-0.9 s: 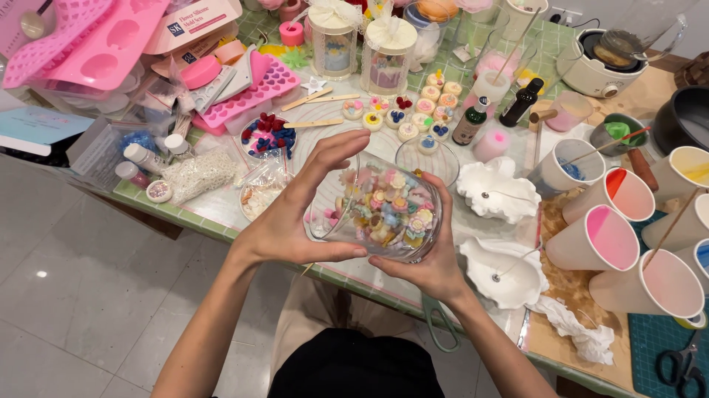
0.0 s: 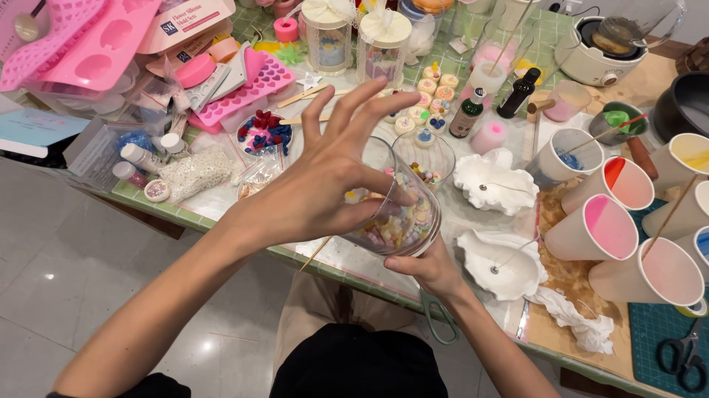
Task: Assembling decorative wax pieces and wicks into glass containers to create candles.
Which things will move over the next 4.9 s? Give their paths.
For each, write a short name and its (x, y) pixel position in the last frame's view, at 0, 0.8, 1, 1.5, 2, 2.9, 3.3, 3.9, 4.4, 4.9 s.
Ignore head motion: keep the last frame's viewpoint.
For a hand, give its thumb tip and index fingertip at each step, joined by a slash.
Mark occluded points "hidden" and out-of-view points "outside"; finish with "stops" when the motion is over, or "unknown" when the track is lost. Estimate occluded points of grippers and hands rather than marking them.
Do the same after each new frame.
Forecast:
clear glass of pastel wax flowers: (388, 205) (378, 216) (378, 217) (383, 217) (391, 215) stops
left hand: (384, 219)/(399, 207) (361, 212)/(389, 211) (367, 223)/(376, 214) (361, 233)/(380, 211) (366, 228)/(406, 208) (367, 235)/(419, 222) (366, 215)/(390, 200) (351, 230)/(371, 234) (347, 229)/(367, 214) (361, 216)/(392, 185)
right hand: (388, 263)/(384, 202) (381, 272)/(382, 206) (380, 272)/(388, 202) (375, 270)/(414, 179) (380, 268)/(428, 176) (384, 269)/(428, 182) (384, 270)/(429, 182) (384, 269)/(429, 178) (387, 270)/(425, 180) (390, 271)/(423, 181)

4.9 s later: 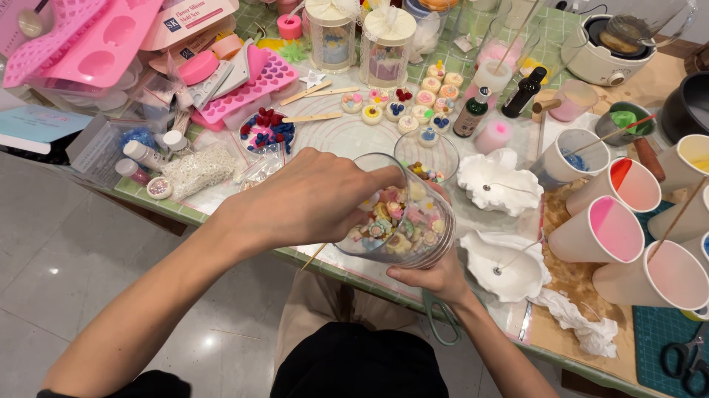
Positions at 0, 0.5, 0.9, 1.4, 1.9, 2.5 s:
clear glass of pastel wax flowers: (397, 214) (396, 211) (392, 206) (379, 194) (353, 163) (322, 146)
small cream wax flower: hidden hidden hidden hidden (324, 136) (299, 107)
left hand: (363, 218)/(394, 186) (376, 200)/(384, 182) (382, 193)/(372, 180) (357, 176)/(349, 170) (315, 140)/(312, 145) (297, 112)/(290, 120)
right hand: (392, 272)/(426, 182) (393, 272)/(423, 188) (388, 268)/(396, 203) (376, 252)/(387, 190) (359, 210)/(353, 165) (345, 152)/(319, 161)

